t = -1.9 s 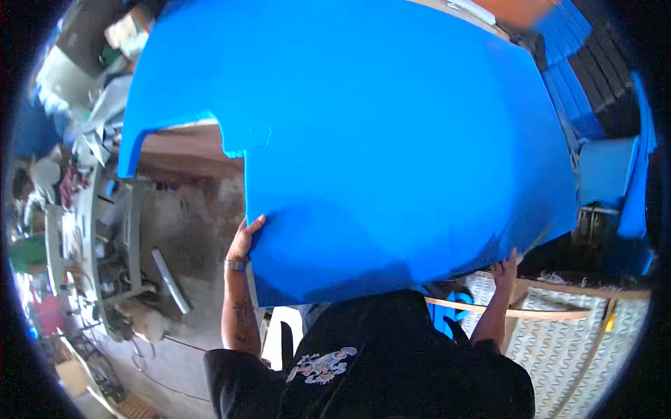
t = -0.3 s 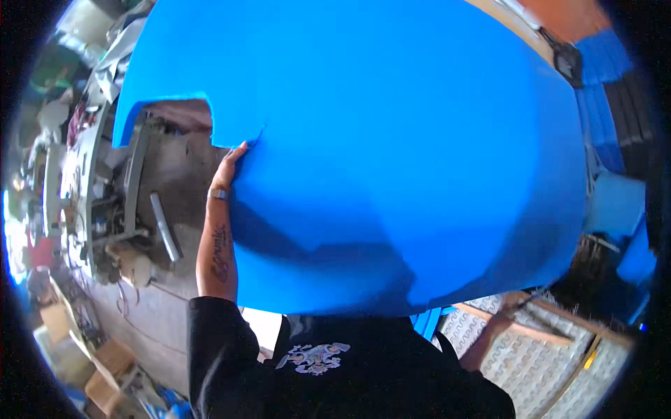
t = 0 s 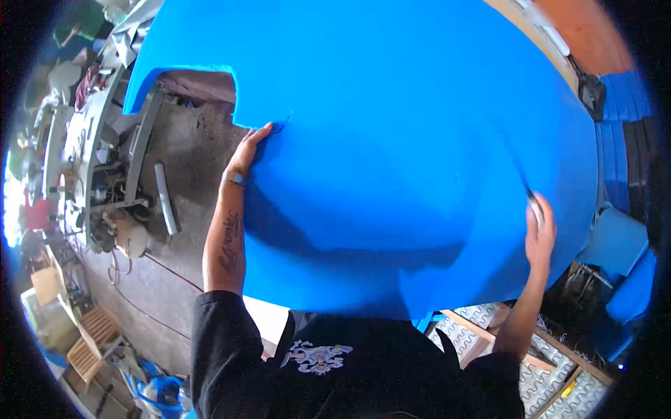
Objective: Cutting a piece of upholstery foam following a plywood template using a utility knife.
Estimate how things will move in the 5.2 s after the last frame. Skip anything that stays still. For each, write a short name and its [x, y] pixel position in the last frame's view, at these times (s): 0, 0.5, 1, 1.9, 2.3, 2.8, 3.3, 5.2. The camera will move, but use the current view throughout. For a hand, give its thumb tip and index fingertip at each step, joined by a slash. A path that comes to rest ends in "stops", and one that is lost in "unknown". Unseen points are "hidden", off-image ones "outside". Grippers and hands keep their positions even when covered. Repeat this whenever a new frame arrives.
large blue foam sheet: [377, 141] [325, 123] [323, 123] [324, 130] [320, 138] [319, 142] [328, 146] [322, 151]
long knife with white handle: [526, 189] [260, 81] [260, 82] [268, 88] [275, 81] [285, 78] [299, 75] [323, 89]
left hand: [265, 125]/[270, 125] [248, 123]/[252, 121] [248, 119]/[250, 115] [249, 122]/[252, 116] [247, 124]/[250, 120] [248, 125]/[250, 121] [248, 123]/[249, 120] [231, 139]/[236, 129]
right hand: [529, 214]/[533, 201] [283, 66]/[269, 62] [277, 65]/[270, 65] [278, 74]/[281, 73] [291, 69]/[297, 63] [303, 67]/[306, 67] [318, 67]/[319, 70] [345, 92]/[349, 92]

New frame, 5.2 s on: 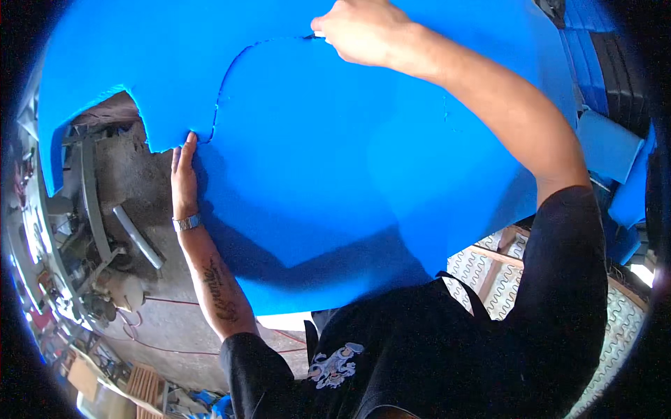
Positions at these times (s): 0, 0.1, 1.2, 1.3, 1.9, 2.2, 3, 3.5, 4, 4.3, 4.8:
large blue foam sheet: [309, 120] [311, 123] [307, 131] [310, 129] [317, 127] [309, 132] [307, 132] [304, 134] [305, 133] [308, 132] [313, 134]
long knife with white handle: [313, 36] [330, 31] [376, 46] [370, 45] [377, 49] [409, 56] [402, 56] [410, 59] [423, 64] [409, 65] [419, 74]
left hand: [189, 150]/[190, 134] [187, 156]/[192, 135] [166, 160]/[175, 145] [170, 157]/[178, 142] [166, 157]/[175, 143] [167, 155]/[176, 147] [159, 164]/[166, 150] [156, 166]/[165, 152] [153, 168]/[163, 154] [154, 165]/[164, 151] [159, 162]/[177, 148]
right hand: [351, 33]/[353, 32] [359, 28]/[364, 31] [402, 51]/[404, 50] [397, 52]/[399, 52] [397, 55]/[401, 55] [434, 67]/[427, 60] [423, 62]/[426, 67] [426, 68]/[424, 66] [443, 75]/[439, 74] [428, 72]/[432, 76] [436, 82]/[439, 85]

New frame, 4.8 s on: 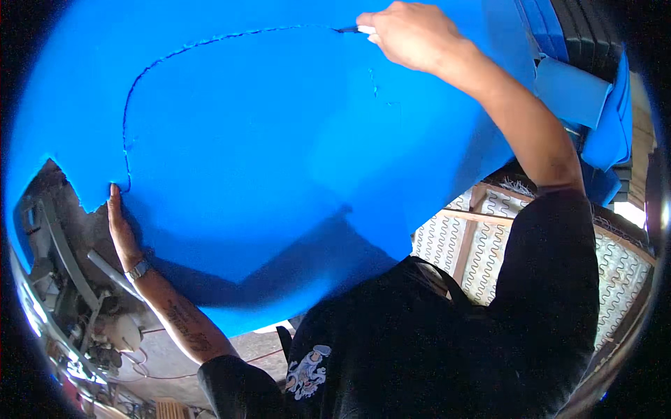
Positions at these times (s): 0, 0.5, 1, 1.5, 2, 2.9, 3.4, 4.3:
long knife with white handle: [356, 29] [359, 39] [368, 52] [379, 66] [384, 77] [382, 93] [385, 102] [401, 118]
left hand: [107, 199]/[122, 179] [103, 209]/[108, 192] [103, 210]/[108, 192] [106, 206]/[109, 190] stops
right hand: [378, 34]/[382, 37] [382, 56]/[382, 51] [386, 61]/[387, 59] [399, 80]/[402, 76] [400, 93]/[400, 86] [393, 106]/[399, 105] [397, 113]/[404, 115] [419, 132]/[421, 127]

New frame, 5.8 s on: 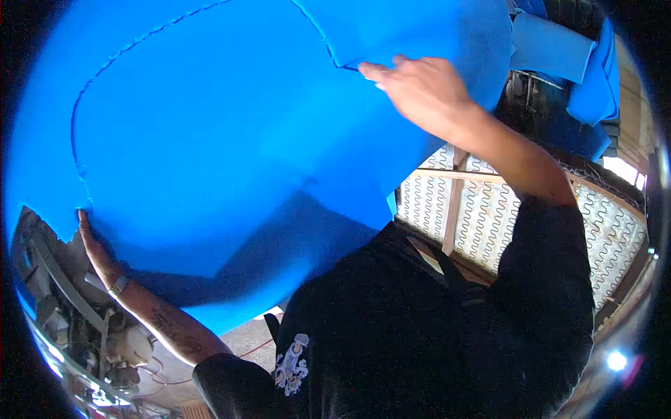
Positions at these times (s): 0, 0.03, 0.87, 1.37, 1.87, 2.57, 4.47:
large blue foam sheet: [231, 110] [229, 112] [228, 112] [227, 111] [232, 112] [228, 114] [217, 91]
long knife with white handle: [354, 69] [360, 71] [353, 66] [368, 70] [373, 65] [357, 63] [307, 123]
left hand: [78, 229]/[81, 210] [76, 233]/[79, 214] [77, 226]/[81, 207] [83, 213]/[89, 190] [78, 215]/[84, 200] [75, 227]/[83, 208] [90, 245]/[92, 237]
right hand: [386, 82]/[367, 67] [397, 83]/[379, 70] [383, 73]/[364, 65] [406, 76]/[391, 68] [410, 73]/[391, 62] [375, 65]/[364, 60] [319, 154]/[324, 143]

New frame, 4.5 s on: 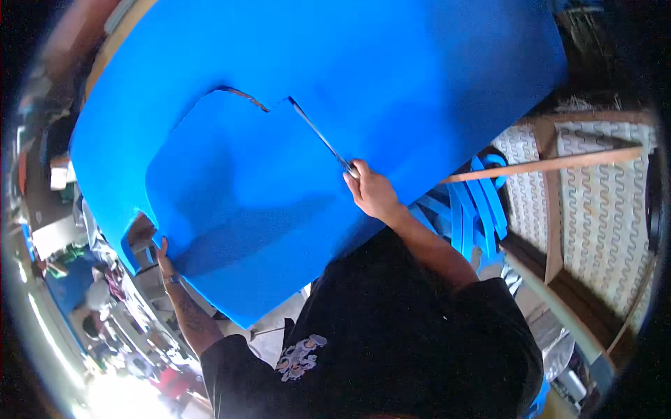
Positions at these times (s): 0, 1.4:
long knife with white handle: [328, 145] [319, 123]
right hand: [347, 178]/[355, 164] [329, 153]/[339, 144]

